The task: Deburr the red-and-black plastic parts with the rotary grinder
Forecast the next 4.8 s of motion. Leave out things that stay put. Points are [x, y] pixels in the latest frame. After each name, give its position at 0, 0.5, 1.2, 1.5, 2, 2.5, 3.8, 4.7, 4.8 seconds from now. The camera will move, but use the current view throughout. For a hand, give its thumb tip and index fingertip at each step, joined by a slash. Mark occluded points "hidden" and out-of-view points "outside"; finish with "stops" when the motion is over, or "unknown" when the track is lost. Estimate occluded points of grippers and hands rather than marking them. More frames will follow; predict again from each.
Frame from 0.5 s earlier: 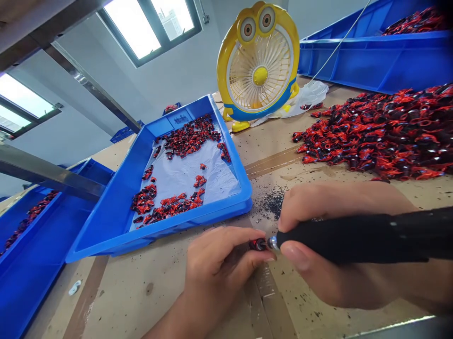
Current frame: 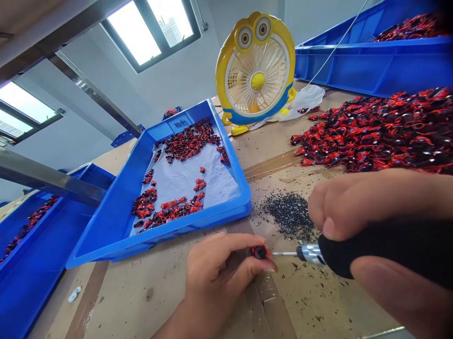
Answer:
black rotary grinder: [389, 254] [406, 260] [382, 258] [376, 262] [378, 259] [364, 247] [363, 256] [393, 249] [391, 247]
red-and-black plastic part: [260, 251] [260, 252] [259, 254] [260, 255] [261, 254] [259, 252] [260, 251] [250, 247] [249, 247]
left hand: [277, 254]/[266, 248] [275, 253]/[267, 248] [287, 265]/[260, 254] [281, 254]/[260, 253] [274, 256]/[266, 248] [269, 248]/[264, 248] [274, 249]/[263, 246] [263, 252]/[250, 238] [262, 254]/[250, 240]
right hand: [352, 252]/[327, 239] [296, 277]/[320, 238] [288, 296]/[306, 250] [302, 266]/[309, 248] [285, 295]/[305, 256] [291, 240]/[303, 236] [298, 237]/[295, 245] [317, 229]/[322, 235] [307, 239]/[318, 243]

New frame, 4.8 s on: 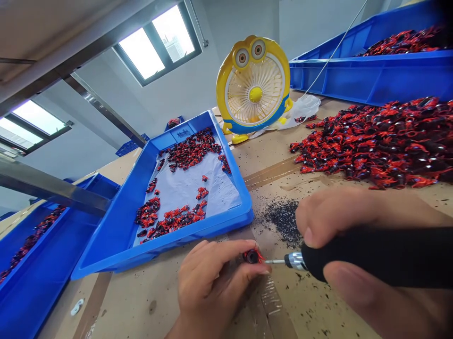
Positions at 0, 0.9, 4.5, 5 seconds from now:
black rotary grinder: [379, 256] [370, 253] hidden hidden
left hand: [265, 264]/[252, 249] [279, 269]/[255, 255] [170, 216]/[168, 210] [175, 216]/[172, 210]
right hand: [304, 248]/[315, 253] [286, 281]/[295, 243] unknown

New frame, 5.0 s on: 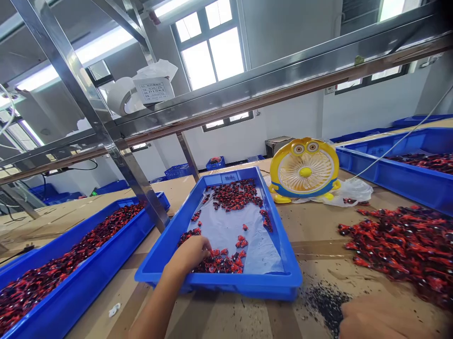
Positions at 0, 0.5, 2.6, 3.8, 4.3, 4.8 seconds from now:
red-and-black plastic part: hidden hidden [299, 328] outside outside outside
left hand: [215, 252]/[213, 245] [218, 231]/[213, 224] outside/[305, 324] outside outside outside

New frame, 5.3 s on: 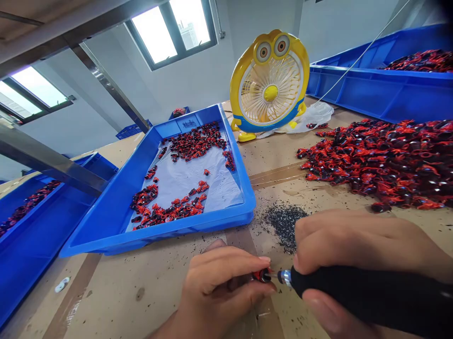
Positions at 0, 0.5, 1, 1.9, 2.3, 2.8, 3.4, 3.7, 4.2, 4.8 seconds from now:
black rotary grinder: [372, 296] [374, 295] [377, 292] [402, 282] [405, 286] [391, 290] [361, 270] [359, 261] [391, 234] [402, 212]
red-and-black plastic part: [263, 275] [266, 276] [266, 277] [264, 272] [264, 273] [266, 273] [262, 265] [260, 261] [249, 248] [231, 240]
left hand: [286, 289]/[279, 269] [292, 290]/[280, 274] [290, 288]/[285, 271] [280, 281]/[276, 267] [276, 279]/[278, 266] [279, 277]/[276, 266] [267, 267]/[275, 258] [263, 265]/[274, 258] [249, 249]/[258, 243] [234, 240]/[236, 228]
right hand: [293, 281]/[305, 288] [303, 266]/[315, 281] [297, 274]/[310, 280] [331, 264]/[321, 262] [368, 273]/[334, 268] [292, 304]/[323, 286] [292, 265]/[294, 267] [289, 258]/[287, 257] [281, 246]/[287, 245] [299, 233]/[305, 206]

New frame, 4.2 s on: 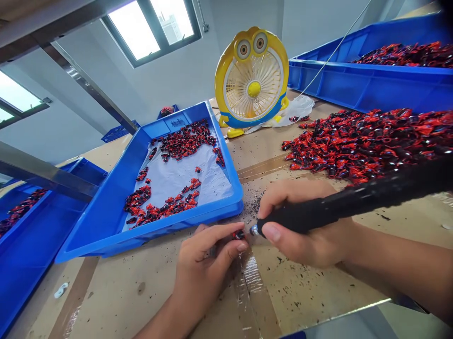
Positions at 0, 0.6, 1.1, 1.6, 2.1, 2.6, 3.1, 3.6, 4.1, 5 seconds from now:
black rotary grinder: [340, 205] [340, 186] [334, 220] [325, 225] [302, 213] [335, 182] [343, 188] [338, 197] [326, 201] [320, 216]
red-and-black plastic part: [239, 234] [221, 229] [232, 237] [238, 237] [239, 233] [238, 231] [241, 237] [240, 240] [243, 244] [248, 240]
left hand: [239, 236]/[245, 229] [224, 229]/[225, 217] [234, 234]/[239, 230] [242, 238]/[244, 229] [241, 238]/[247, 225] [234, 237]/[242, 227] [237, 239]/[244, 230] [239, 243]/[240, 238] [245, 249]/[240, 242] [246, 245]/[248, 238]
right hand: [260, 226]/[265, 224] [272, 213]/[273, 189] [267, 233]/[271, 220] [262, 237]/[261, 225] [253, 232]/[257, 223] [295, 193]/[297, 186] [291, 206]/[293, 200] [287, 210]/[288, 205] [284, 216]/[284, 208] [266, 240]/[272, 227]

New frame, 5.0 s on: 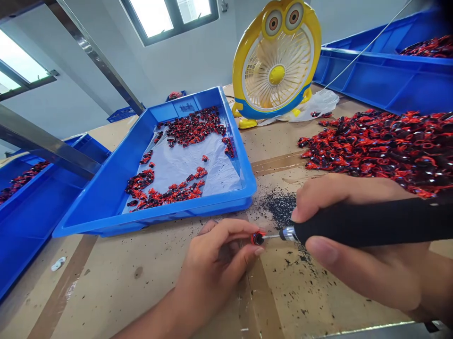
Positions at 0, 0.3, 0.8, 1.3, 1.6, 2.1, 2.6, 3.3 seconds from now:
black rotary grinder: [372, 224] [365, 230] [358, 231] [358, 221] [363, 221] [388, 220] [405, 213] [381, 231]
right hand: [290, 243]/[298, 229] [291, 241]/[292, 235] [285, 239]/[285, 236] [283, 236]/[283, 236] [280, 236]/[278, 233] [302, 233]/[308, 227] [314, 226]/[319, 220] [300, 241]/[299, 237]

